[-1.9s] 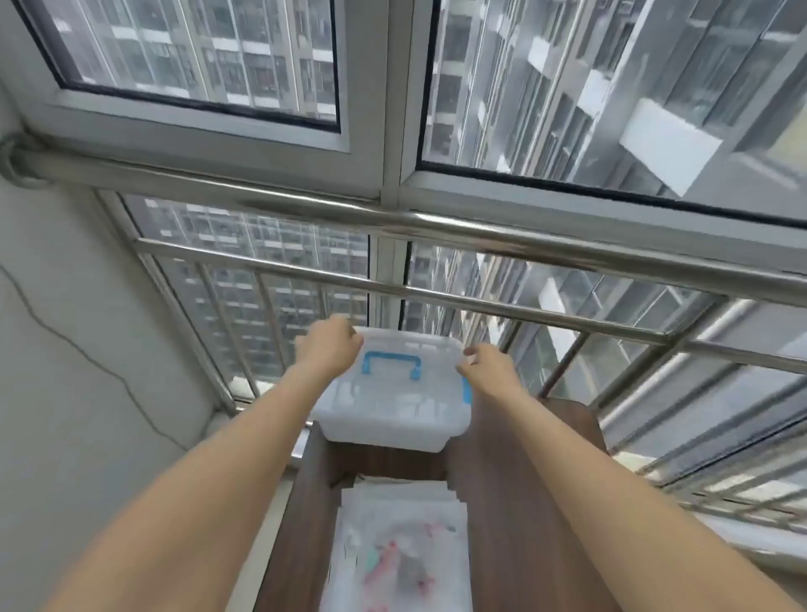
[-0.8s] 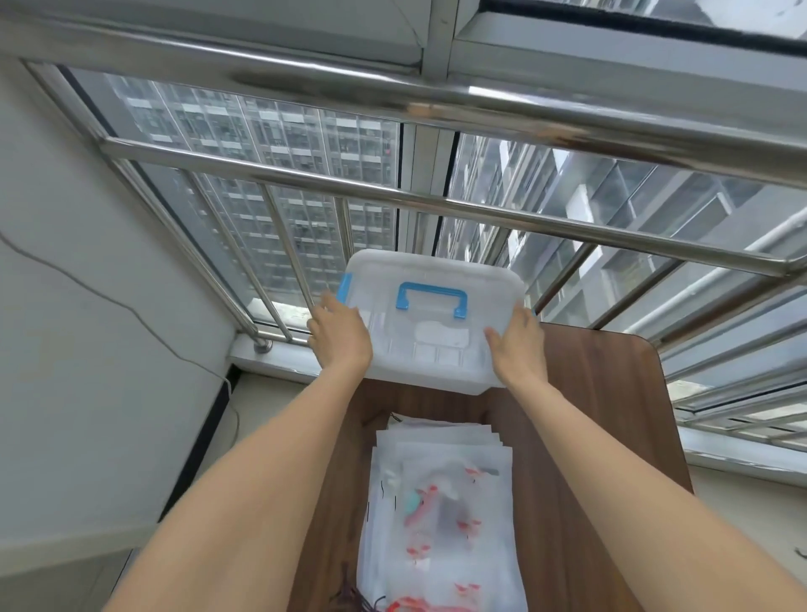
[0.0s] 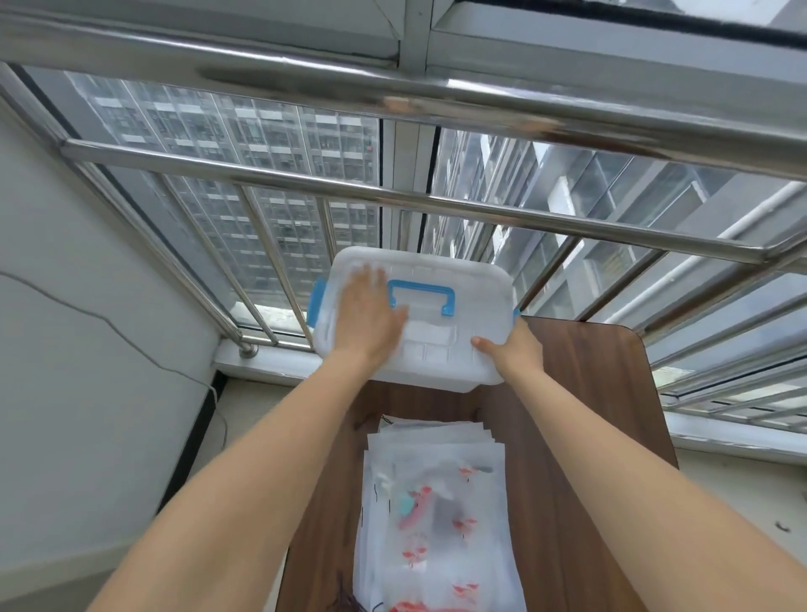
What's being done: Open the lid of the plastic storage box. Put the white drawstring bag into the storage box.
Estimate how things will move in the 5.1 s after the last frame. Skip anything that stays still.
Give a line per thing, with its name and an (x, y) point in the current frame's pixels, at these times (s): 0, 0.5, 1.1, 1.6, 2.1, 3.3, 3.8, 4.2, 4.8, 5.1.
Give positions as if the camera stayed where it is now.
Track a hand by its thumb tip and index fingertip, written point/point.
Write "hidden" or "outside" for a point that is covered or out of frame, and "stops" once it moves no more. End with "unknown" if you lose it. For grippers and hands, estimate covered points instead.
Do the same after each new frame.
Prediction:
translucent box lid with blue handle: (419, 315) (417, 311) (483, 291) (783, 366) (658, 404) (604, 494) stops
white bag with red drawstring: (441, 536) (441, 536) (441, 536) hidden hidden outside outside outside outside outside
left hand: (402, 302)/(377, 264) (420, 376)/(445, 305) (502, 373)/(515, 295) (790, 429)/outside (583, 353)/(605, 367) outside/(424, 579) (375, 596)/(378, 579) (377, 589)/outside (434, 611)/(410, 606) (439, 611)/(400, 611)
right hand: (471, 336)/(501, 323) (526, 303)/(502, 336) (592, 310)/(580, 312) outside (584, 391)/(584, 378) outside/(455, 594) outside/(485, 599) (506, 602)/outside (476, 611)/(482, 606) outside/(496, 608)

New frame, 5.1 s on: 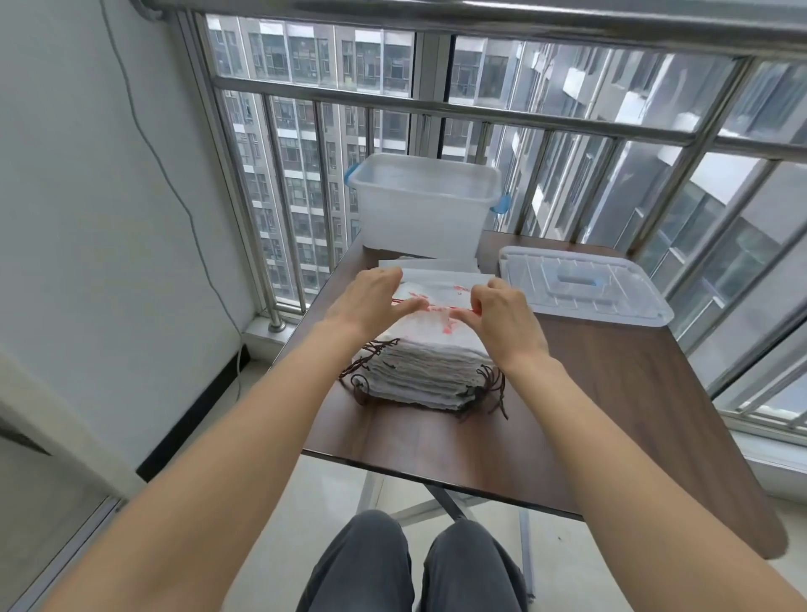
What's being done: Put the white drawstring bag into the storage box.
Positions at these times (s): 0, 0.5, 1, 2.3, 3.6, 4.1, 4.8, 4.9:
white bag with red drawstring: (434, 317) (433, 310) (437, 316) (431, 320) (437, 321) (435, 322) (438, 332) (439, 333)
left hand: (425, 296)/(393, 293) (404, 282)/(384, 303) (418, 278)/(408, 307) (428, 291)/(443, 301) (384, 269)/(384, 287) (370, 277)/(365, 293) (428, 285)/(425, 309) (423, 274)/(431, 293)
right hand: (451, 307)/(477, 312) (477, 299)/(483, 320) (461, 307)/(470, 325) (439, 324)/(436, 331) (472, 301)/(468, 317) (482, 300)/(481, 317) (458, 285)/(458, 297) (454, 286)/(452, 298)

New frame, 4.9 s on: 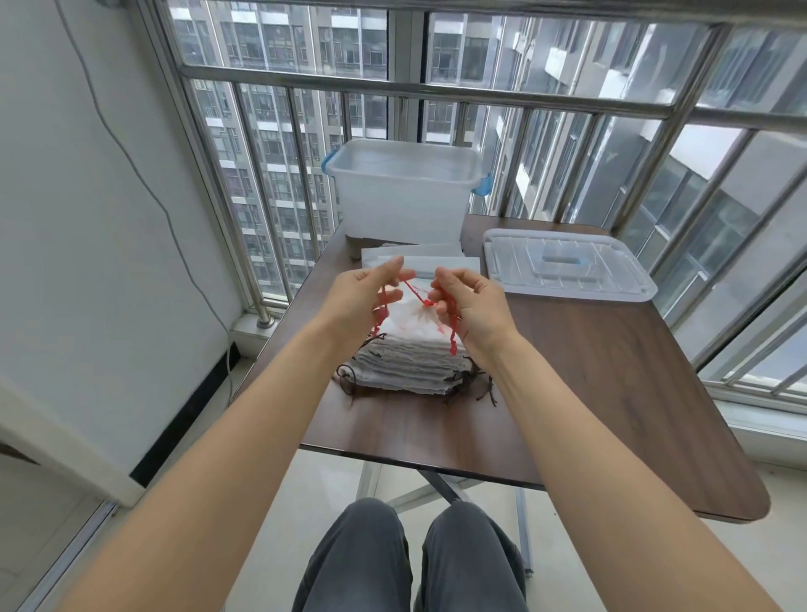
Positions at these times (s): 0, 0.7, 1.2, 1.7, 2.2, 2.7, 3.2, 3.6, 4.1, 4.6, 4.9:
white bag with red drawstring: (420, 317) (431, 322) (430, 325) (428, 318) (431, 315) (427, 309) (425, 310) (427, 308) (424, 306) (410, 275) (435, 276)
left hand: (403, 259)/(412, 278) (420, 290)/(446, 277) (433, 291)/(418, 267) (433, 288)/(428, 286) (423, 284)/(425, 287) (413, 259)/(430, 267) (424, 269)/(425, 277) (384, 278)/(391, 280) (386, 267)/(395, 271) (376, 248)/(367, 262) (391, 253)/(373, 275)
right hand: (435, 270)/(433, 282) (437, 277)/(436, 284) (430, 279)/(421, 290) (444, 273)/(433, 271) (435, 282)/(429, 285) (436, 268)/(440, 275) (428, 271)/(431, 271) (460, 278)/(462, 284) (447, 298)/(454, 269) (431, 240)/(441, 254) (453, 208)/(460, 224)

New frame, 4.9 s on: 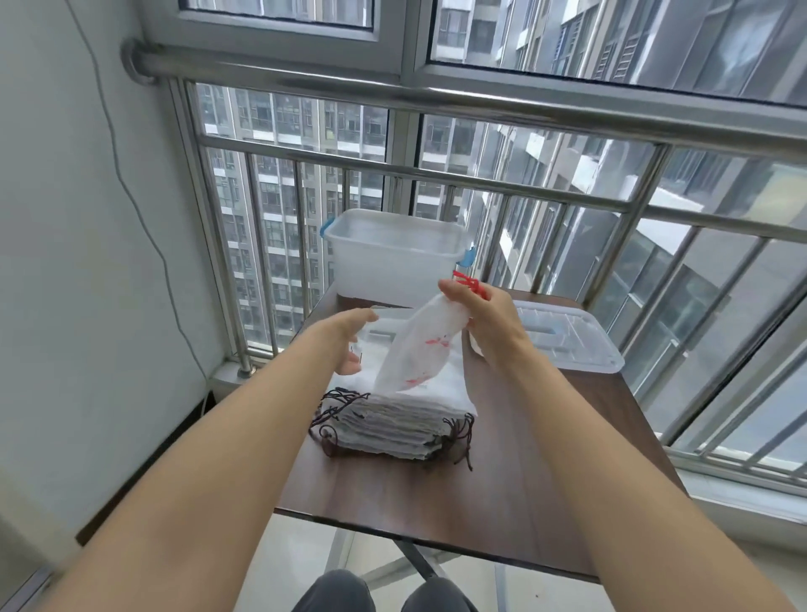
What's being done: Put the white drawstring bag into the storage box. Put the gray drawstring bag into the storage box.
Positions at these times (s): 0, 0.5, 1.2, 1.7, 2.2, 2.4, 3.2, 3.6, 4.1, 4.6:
white bag with red drawstring: (420, 344) (422, 293) (401, 218) (401, 254) hidden hidden hidden hidden hidden hidden
gray bag with dark brown drawstring: (431, 386) (431, 386) (431, 386) (431, 386) (431, 386) (431, 386) (390, 362) (383, 359) (377, 360) (381, 375)
left hand: (380, 318)/(362, 336) (389, 301)/(390, 307) (364, 219)/(350, 204) (372, 239)/(369, 245) (381, 213)/(383, 214) (378, 245)/(381, 244) (359, 337)/(357, 331) (336, 337)/(338, 336) (313, 338)/(314, 335) (375, 350)/(355, 346)
right hand: (438, 285)/(444, 298) (468, 279)/(470, 259) (442, 210)/(451, 207) (423, 249)/(430, 245) (427, 231)/(425, 231) (426, 263)/(422, 256) (430, 352)/(429, 351) (446, 344)/(444, 344) (451, 344)/(447, 339) (402, 364)/(419, 352)

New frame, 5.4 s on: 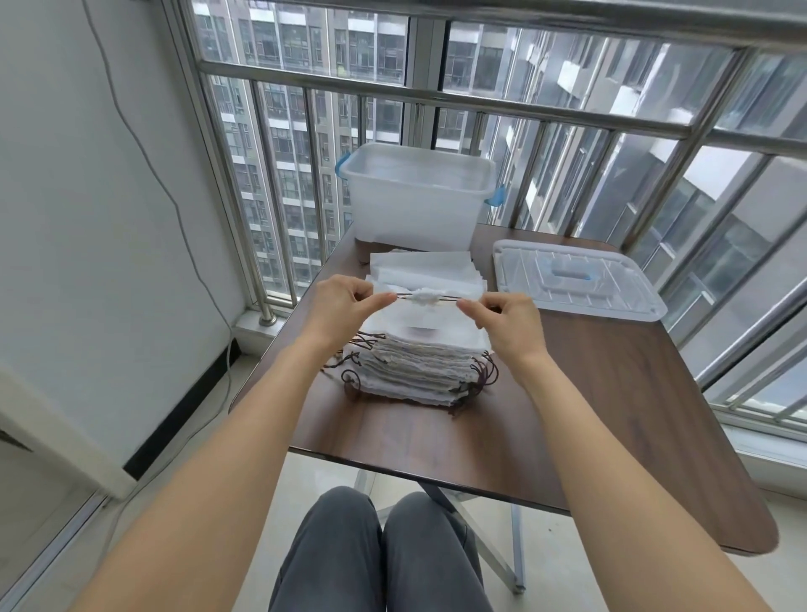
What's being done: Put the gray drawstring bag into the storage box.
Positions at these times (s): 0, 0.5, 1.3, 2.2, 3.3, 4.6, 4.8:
left hand: (395, 294)/(353, 308) (377, 285)/(350, 306) (420, 271)/(446, 274) (430, 288)/(452, 294) (392, 241)/(389, 267) (397, 279)/(405, 298) (409, 281)/(416, 294)
right hand: (458, 299)/(479, 325) (459, 300)/(471, 329) (418, 303)/(397, 321) (435, 314)/(435, 336) (440, 299)/(437, 326) (472, 274)/(467, 279) (458, 274)/(443, 277)

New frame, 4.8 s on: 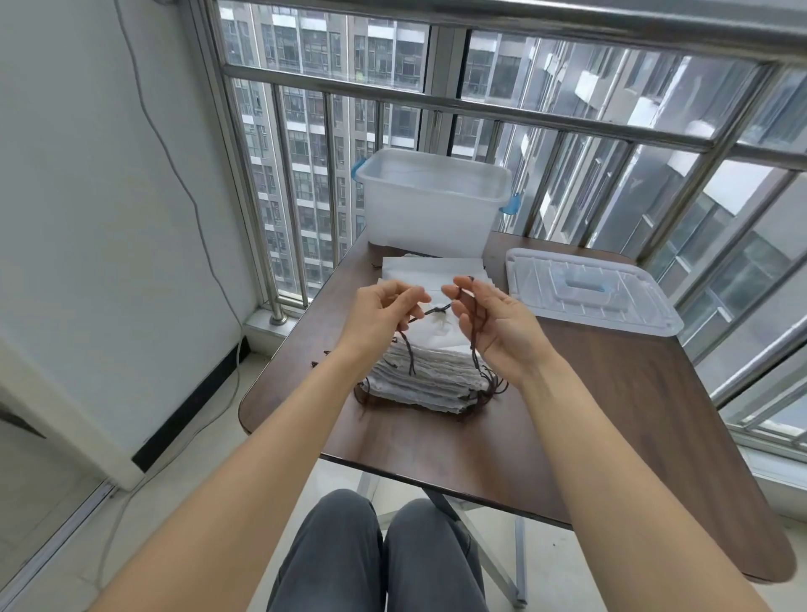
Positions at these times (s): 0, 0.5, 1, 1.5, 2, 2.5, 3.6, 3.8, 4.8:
left hand: (421, 286)/(428, 300) (426, 307)/(451, 294) (435, 309)/(445, 302) (440, 308)/(433, 288) (430, 294)/(429, 284) (416, 284)/(435, 286) (428, 302)/(431, 296) (406, 290)/(411, 292) (378, 293)/(386, 296)
right hand: (471, 282)/(456, 283) (444, 301)/(448, 294) (429, 300)/(424, 317) (432, 292)/(429, 316) (441, 296)/(436, 292) (446, 286)/(450, 293) (438, 305)/(442, 306) (457, 302)/(457, 302) (487, 301)/(491, 313)

